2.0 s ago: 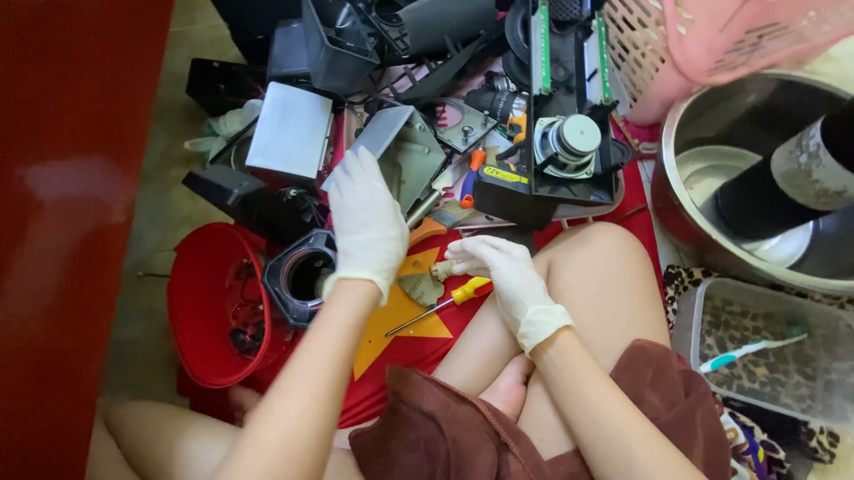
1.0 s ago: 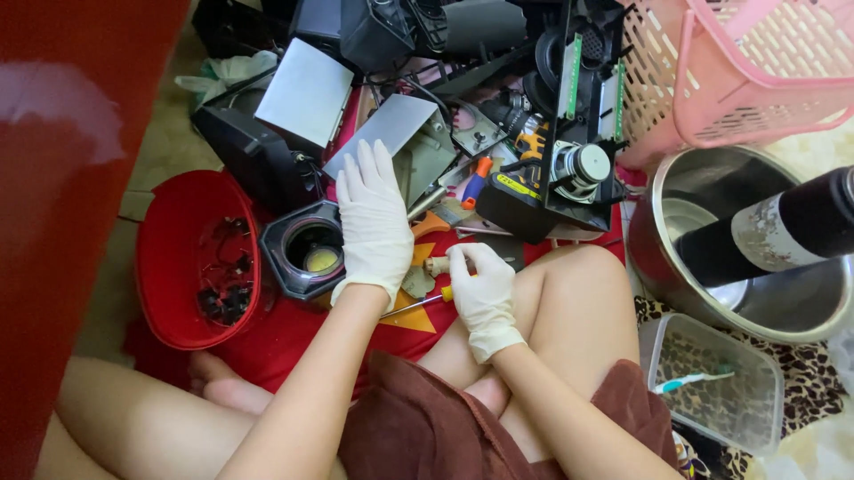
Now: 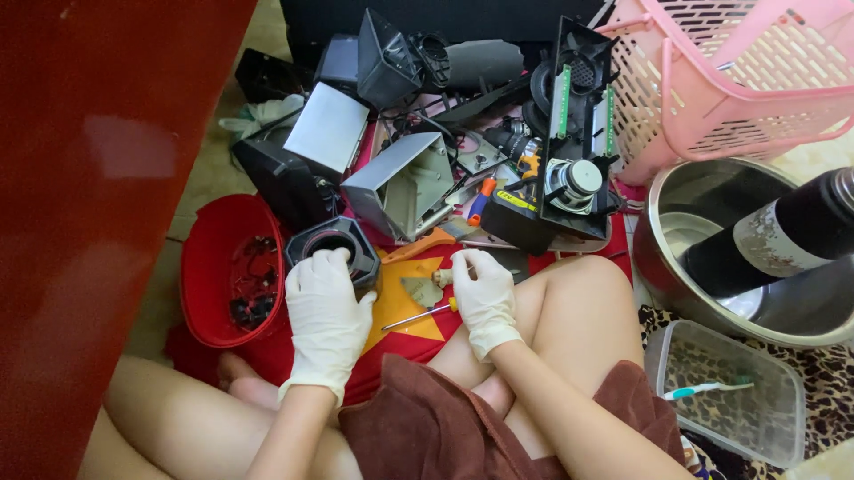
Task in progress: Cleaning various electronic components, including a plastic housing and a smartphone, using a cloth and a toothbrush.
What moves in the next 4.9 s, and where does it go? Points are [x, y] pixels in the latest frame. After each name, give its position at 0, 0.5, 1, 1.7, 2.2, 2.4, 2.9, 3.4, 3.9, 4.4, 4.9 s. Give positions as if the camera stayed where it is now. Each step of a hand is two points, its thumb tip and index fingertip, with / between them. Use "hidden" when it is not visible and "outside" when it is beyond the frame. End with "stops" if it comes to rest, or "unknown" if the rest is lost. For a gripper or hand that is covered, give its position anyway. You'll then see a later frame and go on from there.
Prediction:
black octagonal speaker housing: [332, 256] [368, 292] [356, 274] [349, 73] [348, 85] [348, 93] [303, 77] [349, 93] [375, 100] [394, 131] [394, 131]
silver-grey plastic housing: [400, 188] [400, 188] [400, 188] [400, 188] [400, 188] [400, 188] [400, 188] [400, 188] [400, 188] [416, 191] [422, 200]
left hand: [374, 306]/[348, 252] [372, 317]/[355, 282] [355, 288]/[336, 259] [358, 119]/[345, 91] [361, 142]/[349, 103] [364, 151]/[351, 117] [329, 139]/[314, 104] [356, 147]/[358, 110] [384, 139]/[404, 103] [407, 187]/[394, 155] [389, 188]/[397, 186]

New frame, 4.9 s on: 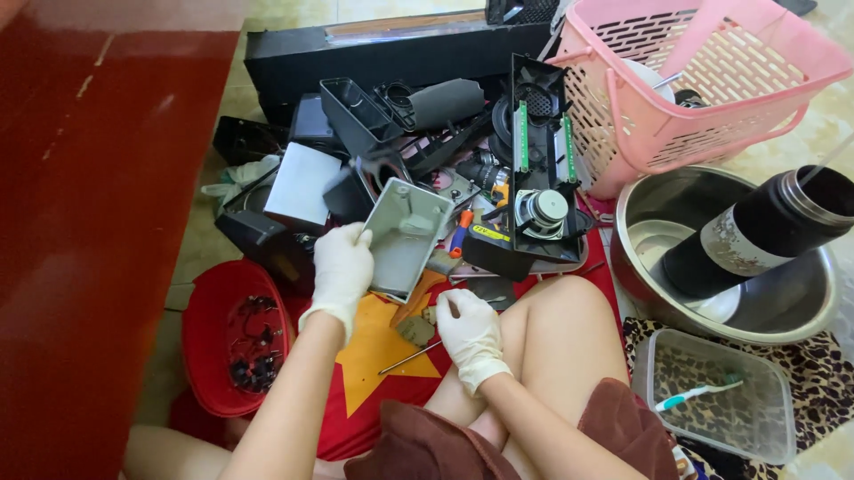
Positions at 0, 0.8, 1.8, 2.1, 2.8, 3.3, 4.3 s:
silver-grey plastic housing: [400, 240] [381, 267] [319, 303] [311, 308] [359, 362] [346, 349] [339, 296]
grey smartphone: hidden hidden [457, 240] [442, 268] [422, 260] [442, 263] [442, 263]
left hand: [367, 233]/[375, 229] [344, 273]/[348, 256] [282, 312]/[272, 290] [272, 318]/[259, 296] [327, 369]/[315, 355] [323, 391]/[315, 355] [291, 349]/[285, 325]
right hand: [439, 299]/[439, 302] [424, 283]/[407, 354] [475, 258]/[462, 273] [457, 294]/[454, 306] [435, 286]/[435, 295] [411, 323]/[383, 329] [460, 330]/[405, 353]

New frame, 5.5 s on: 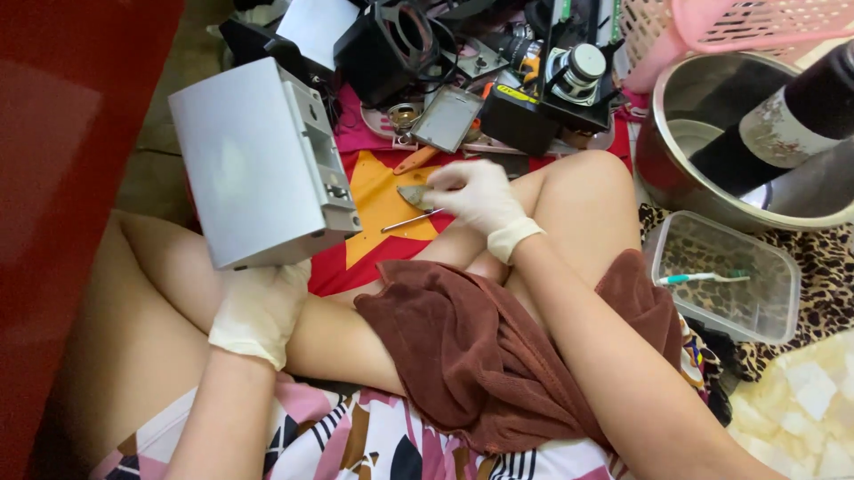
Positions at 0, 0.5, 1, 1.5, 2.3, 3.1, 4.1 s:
silver-grey plastic housing: [263, 165] [301, 176] [367, 211] [370, 226] [354, 227] [348, 202] [348, 202]
brown cloth: [500, 353] [500, 353] [500, 353] [500, 353] [500, 353] [500, 353] [461, 326]
yellow-handled screwdriver: [430, 215] [406, 207] hidden hidden [422, 178] [452, 179] [452, 179]
left hand: [262, 219]/[266, 200] [267, 219]/[274, 226] [321, 220]/[324, 209] [317, 222]/[319, 213] [314, 215]/[318, 200] [410, 309]/[404, 300] [374, 226]/[365, 210]
right hand: [427, 203]/[426, 181] [421, 226]/[420, 216] [428, 215]/[434, 207] [422, 215]/[429, 202] [418, 192]/[418, 203] [405, 257]/[410, 245] [419, 197]/[408, 192]

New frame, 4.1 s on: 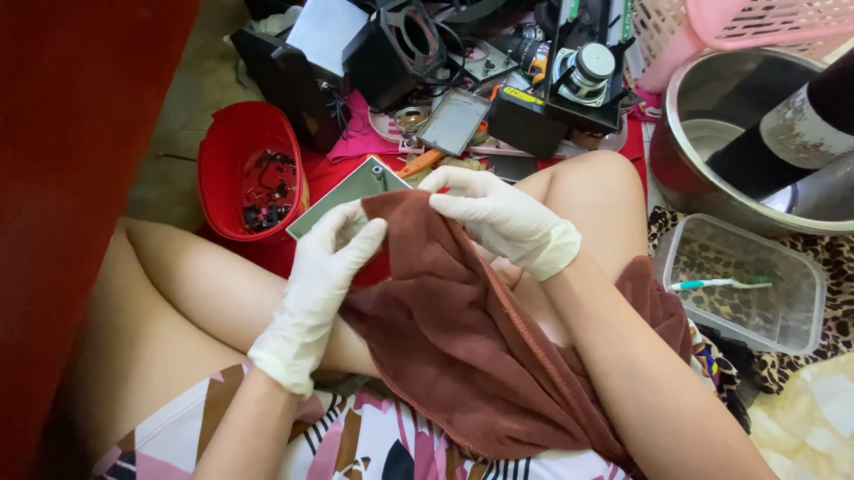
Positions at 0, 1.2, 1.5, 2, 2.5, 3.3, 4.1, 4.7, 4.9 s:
brown cloth: [474, 333] [478, 333] [482, 311] [502, 335] [422, 304] [374, 263] [380, 267] [463, 324] [466, 326]
left hand: [387, 229]/[379, 212] [391, 212]/[380, 237] [377, 211]/[359, 197] [418, 240]/[415, 224] [259, 204]/[266, 216] [232, 183]/[239, 205] [249, 187]/[240, 207] [313, 272]/[326, 223] [317, 282]/[327, 253]
right hand: [434, 200]/[422, 195] [429, 249]/[400, 224] [460, 197]/[433, 165] [462, 220]/[422, 215] [481, 311]/[425, 291] [427, 311]/[417, 251] [462, 278]/[470, 268] [531, 246]/[543, 247] [544, 246]/[575, 250]

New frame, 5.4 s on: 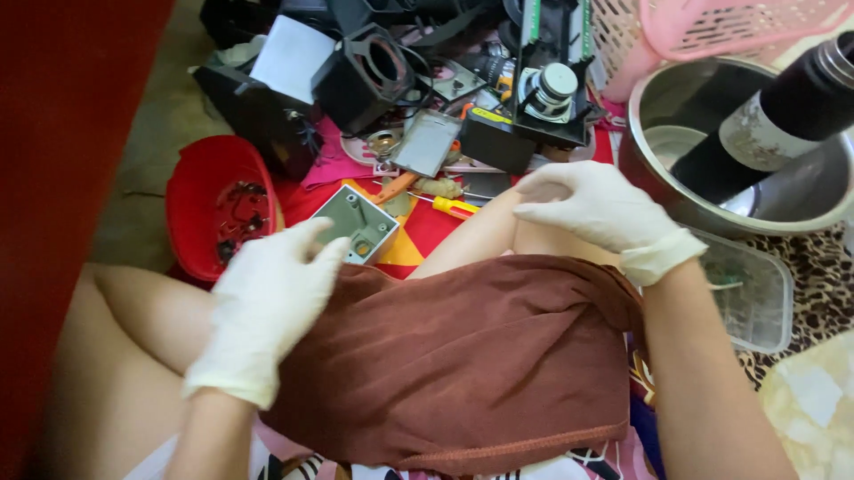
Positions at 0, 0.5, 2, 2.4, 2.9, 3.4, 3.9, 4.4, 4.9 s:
silver-grey plastic housing: [351, 227] [351, 227] [351, 227] [351, 227] [351, 227] [351, 227] [351, 227] [336, 230] [367, 247]
teal and white toothbrush: [718, 285] [718, 285] [714, 219] [739, 197] [719, 208] [524, 112] [350, 212] [359, 228] [375, 233]
left hand: [341, 252]/[333, 228] [458, 271]/[448, 247] [591, 252]/[596, 213] [590, 252]/[596, 215] [593, 253]/[601, 218] [319, 204]/[324, 196] [403, 312]/[397, 319] [375, 267]/[304, 208] [351, 230]/[334, 210]
right hand: [515, 215]/[515, 190] [668, 216]/[674, 213] [677, 243]/[674, 223] [698, 225]/[692, 202] [687, 239]/[678, 213] [557, 97]/[539, 73] [348, 211]/[355, 191] [376, 187]/[369, 189] [378, 170]/[377, 212]

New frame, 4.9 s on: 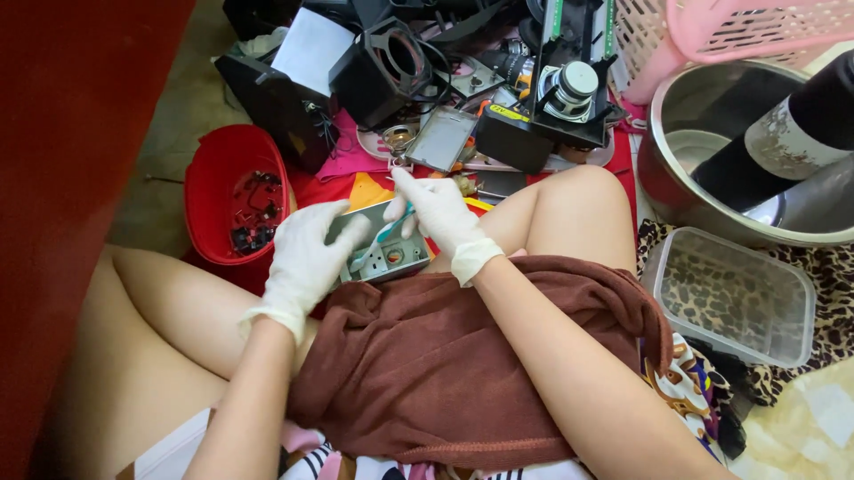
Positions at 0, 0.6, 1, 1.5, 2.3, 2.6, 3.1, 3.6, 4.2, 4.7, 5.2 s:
teal and white toothbrush: [388, 229] [397, 230] [391, 237] [400, 227] [396, 234] [397, 232] [400, 230] [401, 228] [387, 228] [398, 214] [399, 216]
left hand: [365, 226]/[349, 205] [352, 230]/[341, 220] stops
right hand: [393, 168]/[391, 209] [422, 156]/[414, 199] [396, 168]/[396, 211] [426, 154]/[415, 197] [415, 158]/[409, 202] [416, 156]/[408, 202] [423, 155]/[413, 202] [425, 152]/[416, 199] [400, 156]/[396, 204] [420, 147]/[409, 193] [416, 149]/[407, 194]

